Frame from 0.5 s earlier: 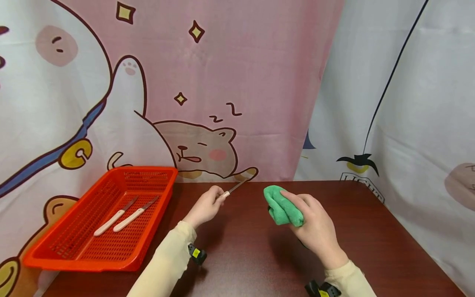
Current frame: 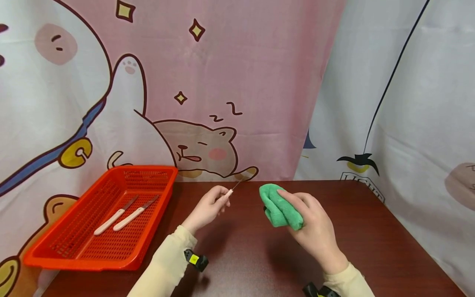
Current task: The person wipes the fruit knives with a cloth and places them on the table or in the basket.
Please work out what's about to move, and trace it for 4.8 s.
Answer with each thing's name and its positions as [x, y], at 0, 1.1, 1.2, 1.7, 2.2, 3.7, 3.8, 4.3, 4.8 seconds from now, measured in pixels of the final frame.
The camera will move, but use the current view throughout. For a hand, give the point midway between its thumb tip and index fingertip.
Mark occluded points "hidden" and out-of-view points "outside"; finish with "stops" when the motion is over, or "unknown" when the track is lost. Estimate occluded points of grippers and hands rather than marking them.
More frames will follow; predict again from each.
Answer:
white-handled fruit knife: [229, 193] [235, 203] [234, 208] [232, 214] [238, 212] [229, 206] [229, 207] [230, 215] [231, 217]
folded green cloth: [281, 207] [258, 213] [256, 214] [253, 217] [258, 211] [267, 202] [263, 205] [251, 215] [251, 217]
left hand: [235, 198] [241, 207] [242, 210] [243, 213] [242, 217] [235, 212] [236, 212] [238, 215] [242, 214]
right hand: [291, 207] [268, 211] [266, 211] [261, 214] [268, 208] [277, 202] [274, 204] [260, 213] [258, 213]

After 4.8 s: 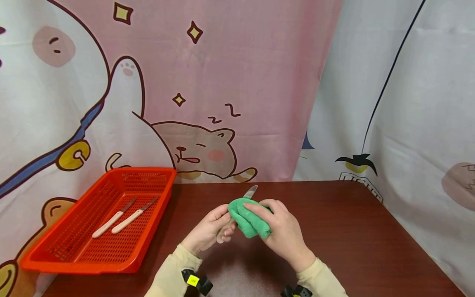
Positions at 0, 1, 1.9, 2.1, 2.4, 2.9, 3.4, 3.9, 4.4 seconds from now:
white-handled fruit knife: [230, 219] [237, 214] [225, 207] [225, 207] [227, 207] [230, 213] [230, 219] [236, 213] [236, 215]
folded green cloth: [249, 218] [266, 204] [284, 194] [279, 197] [267, 206] [252, 216] [250, 218] [259, 210] [270, 203]
left hand: [241, 215] [243, 220] [231, 212] [232, 212] [234, 213] [236, 216] [240, 217] [242, 219] [242, 221]
right hand: [257, 214] [277, 203] [294, 195] [291, 198] [278, 205] [261, 213] [258, 214] [270, 208] [281, 202]

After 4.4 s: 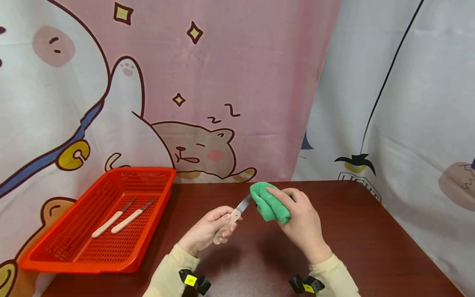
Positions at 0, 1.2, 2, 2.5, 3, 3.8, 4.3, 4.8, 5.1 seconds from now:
white-handled fruit knife: [235, 214] [223, 201] [227, 201] [232, 205] [234, 206] [229, 201] [228, 201] [232, 204] [234, 205]
folded green cloth: [269, 203] [282, 195] [270, 205] [252, 215] [253, 213] [272, 200] [281, 196] [272, 202] [264, 207]
left hand: [241, 220] [227, 207] [229, 205] [232, 206] [236, 206] [230, 202] [229, 202] [233, 205] [235, 206]
right hand: [281, 202] [292, 196] [281, 204] [262, 213] [263, 212] [283, 202] [291, 197] [282, 202] [275, 206]

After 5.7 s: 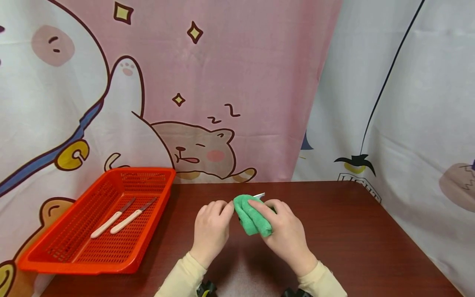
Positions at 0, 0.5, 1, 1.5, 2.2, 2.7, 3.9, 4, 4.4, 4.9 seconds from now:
folded green cloth: [252, 215] [255, 213] [266, 205] [276, 200] [285, 196] [270, 205] [253, 215] [253, 215] [254, 213] [266, 206]
right hand: [262, 214] [264, 212] [276, 206] [286, 201] [294, 196] [281, 204] [262, 213] [261, 213] [263, 212] [277, 206]

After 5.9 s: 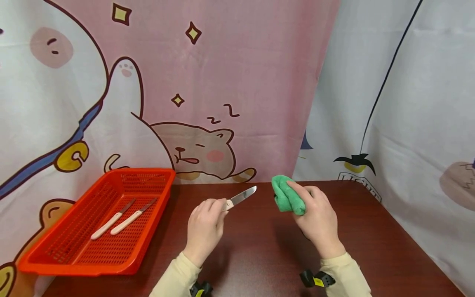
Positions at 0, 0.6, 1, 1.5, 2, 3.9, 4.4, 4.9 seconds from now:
white-handled fruit knife: [229, 204] [211, 192] [195, 179] [161, 173] [136, 174] hidden hidden hidden
folded green cloth: [287, 195] [294, 200] [296, 200] [301, 199] [308, 203] [285, 207] [265, 214] hidden
left hand: [231, 207] [212, 198] [195, 186] [163, 180] [140, 179] [130, 211] [140, 193] unknown
right hand: [298, 197] [304, 200] [306, 201] [310, 201] [317, 205] [293, 208] [273, 213] unknown

